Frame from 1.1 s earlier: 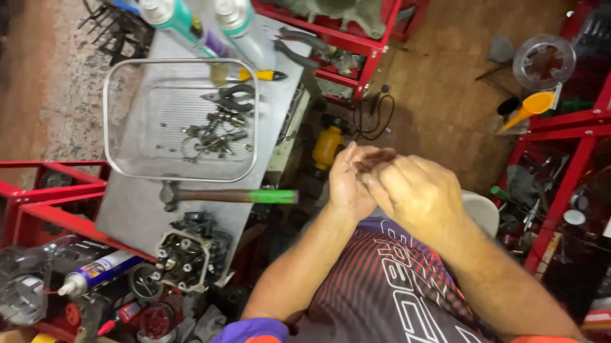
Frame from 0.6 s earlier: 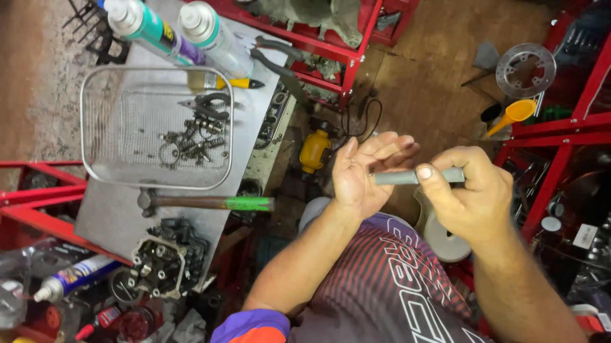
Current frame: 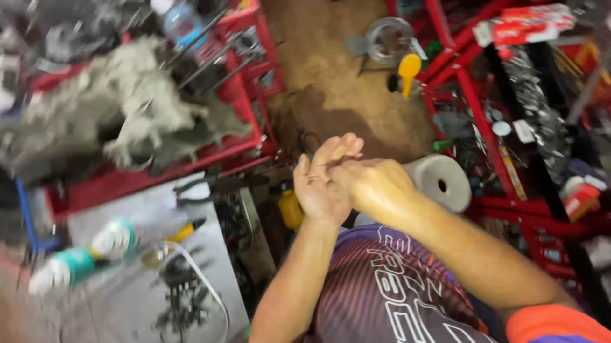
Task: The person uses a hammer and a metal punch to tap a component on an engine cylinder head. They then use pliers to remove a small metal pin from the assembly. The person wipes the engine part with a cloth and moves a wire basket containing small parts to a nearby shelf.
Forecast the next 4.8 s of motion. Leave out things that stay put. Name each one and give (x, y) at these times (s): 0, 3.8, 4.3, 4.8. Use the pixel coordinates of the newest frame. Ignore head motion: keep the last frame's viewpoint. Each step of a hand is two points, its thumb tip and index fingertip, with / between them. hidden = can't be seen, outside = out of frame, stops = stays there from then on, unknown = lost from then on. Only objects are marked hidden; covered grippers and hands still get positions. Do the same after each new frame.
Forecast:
grey metal tube punch: hidden hidden (178, 307) (173, 335)
left hand: (304, 159)/(338, 140) outside outside outside
right hand: (333, 177)/(337, 176) (281, 161)/(272, 154) (204, 299)/(197, 305) (186, 325)/(179, 339)

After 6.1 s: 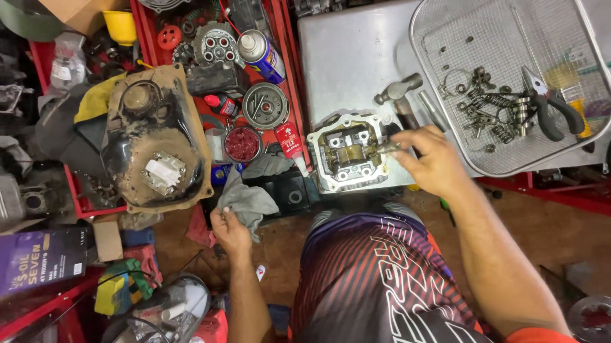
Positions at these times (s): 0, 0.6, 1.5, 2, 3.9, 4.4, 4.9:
black-handled long-nose pliers: (548, 103) (548, 103) (547, 98) (442, 152) (568, 121) (504, 118) (423, 130)
grey cloth rag: (245, 201) (251, 211) (311, 162) (322, 125) (335, 129) stops
small valve spring: (387, 148) (513, 115) hidden hidden hidden hidden hidden
left hand: (225, 207)/(227, 205) (228, 216)/(234, 221) (342, 178)/(304, 135) (390, 187)/(357, 122) (377, 175)/(358, 135) (375, 175)/(356, 136) (371, 172)/(355, 134)
right hand: (396, 155)/(395, 142) (516, 119)/(526, 107) (538, 114)/(553, 113) (464, 175)/(460, 164) (573, 160)/(577, 121) (505, 158)/(532, 135) (410, 169)/(426, 134)

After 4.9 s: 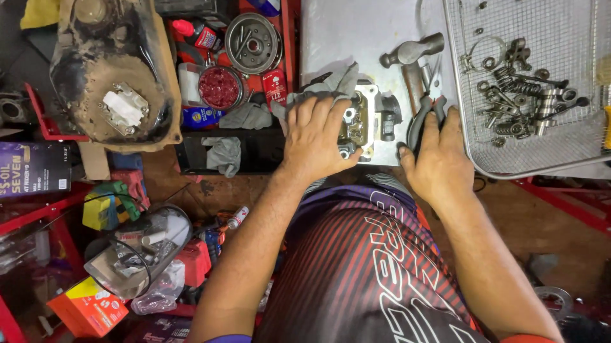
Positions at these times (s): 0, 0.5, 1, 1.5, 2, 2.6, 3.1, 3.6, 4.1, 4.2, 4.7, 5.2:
black-handled long-nose pliers: (432, 107) (439, 104) (439, 104) (434, 102) (437, 111) (453, 164) (386, 150) (378, 148) stops
engine cylinder head: (351, 124) (355, 124) (366, 127) (353, 124) (350, 120) (346, 123) stops
grey cloth rag: (325, 89) (333, 89) (350, 83) (334, 77) (331, 75) (326, 81) stops
left hand: (358, 148)/(347, 101) (345, 159)/(379, 127) (337, 146)/(377, 127) (333, 148)/(330, 98) (332, 150)/(325, 95) (329, 155)/(322, 110) stops
right hand: (404, 152)/(433, 114) (386, 178)/(403, 130) (397, 183)/(414, 140) (411, 140)/(435, 126) (431, 153)/(442, 140) (435, 181)/(436, 182) (401, 191)/(407, 168) (402, 175)/(403, 161) (400, 185)/(405, 164) (399, 183)/(408, 165) (400, 185)/(412, 164) (388, 192)/(411, 161)

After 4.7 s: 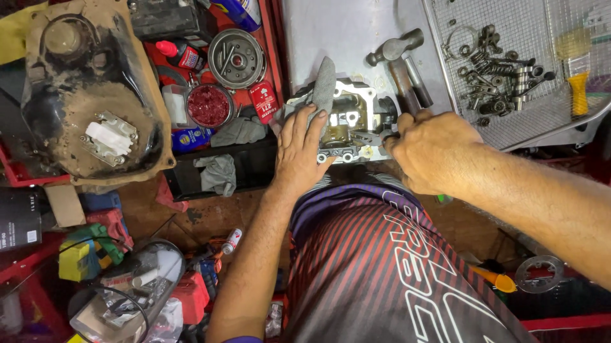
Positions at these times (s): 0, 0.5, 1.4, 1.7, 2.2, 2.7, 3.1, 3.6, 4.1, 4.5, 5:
black-handled long-nose pliers: (384, 140) (384, 139) (531, 110) (556, 115) (413, 91) (417, 84) stops
engine cylinder head: (346, 120) (344, 120) (344, 122) (347, 123) (345, 121) (346, 121) (357, 122) (348, 123) (357, 126) (342, 117) (336, 121)
grey cloth rag: (323, 87) (323, 87) (323, 86) (326, 84) (328, 83) (325, 85) (342, 86) (348, 85) (389, 129) (418, 162) (418, 162)
left hand: (335, 152)/(324, 113) (334, 152)/(324, 113) (334, 160)/(322, 117) (334, 157)/(322, 114) (332, 155)/(322, 109) (334, 153)/(327, 107) (339, 148)/(380, 121) (340, 148)/(375, 110) (337, 144)/(329, 86) (316, 129)/(308, 99) (303, 116)/(302, 92)
right hand: (414, 171)/(420, 150) (403, 180)/(419, 147) (521, 153)/(534, 116) (536, 160)/(558, 143) (399, 132)/(412, 107) (399, 134)/(412, 101) (381, 149)/(398, 119) (376, 148)/(390, 125) (402, 144)/(402, 118) (374, 169)/(385, 128) (342, 176)/(366, 117)

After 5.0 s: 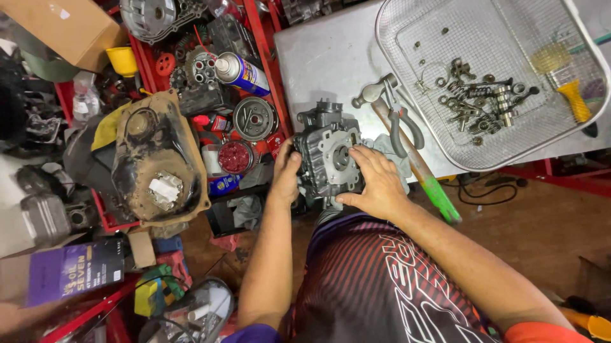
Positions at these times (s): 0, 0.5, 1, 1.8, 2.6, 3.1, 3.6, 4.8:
engine cylinder head: (327, 155) (329, 155) (326, 155) (325, 150) (329, 143) stops
grey cloth rag: (391, 157) (391, 157) (391, 157) (391, 157) (391, 157) (391, 157) (388, 168) (394, 191)
pair of engine valves: hidden hidden hidden (378, 150) (447, 184) (430, 187) (438, 175) hidden
left hand: (298, 155)/(299, 136) (296, 151)/(299, 138) (299, 149)/(303, 140) (290, 134)/(297, 135) (279, 158)/(272, 148) (370, 181)/(355, 157) (391, 181)/(393, 179) (403, 186)/(406, 170)
right hand: (337, 201)/(351, 149) (342, 193)/(354, 146) (339, 168)/(336, 159) (380, 163)/(384, 149) (468, 180)/(466, 160) (458, 181)/(456, 161) (463, 170)/(465, 154) (426, 178)/(421, 170)

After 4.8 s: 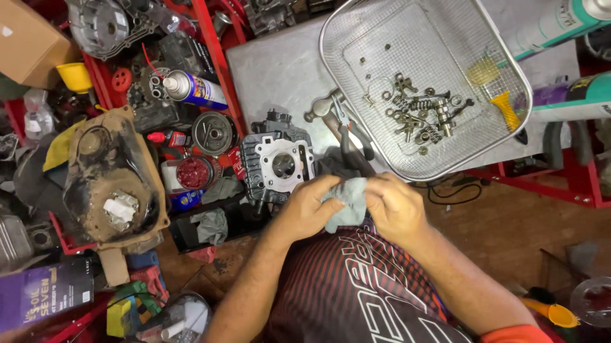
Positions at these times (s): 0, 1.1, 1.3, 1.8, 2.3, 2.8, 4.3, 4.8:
grey cloth rag: (346, 202) (367, 210) (344, 195) (298, 195) (316, 190) (314, 192) (247, 198) (278, 218)
pair of engine valves: hidden (402, 191) (392, 179) (457, 123) (431, 75) stops
left hand: (344, 200)/(347, 184) (360, 207)/(346, 214) (331, 193)/(329, 188) (275, 204)/(293, 173) (279, 194)/(307, 157) (300, 177)/(304, 180) (273, 202)/(261, 178) (268, 209)/(276, 186)
right hand: (361, 193)/(358, 184) (394, 195)/(393, 188) (404, 173)/(401, 172) (461, 98)/(464, 103) (377, 157)/(383, 120) (300, 218)/(304, 199) (265, 314)/(257, 200) (299, 295)/(270, 230)

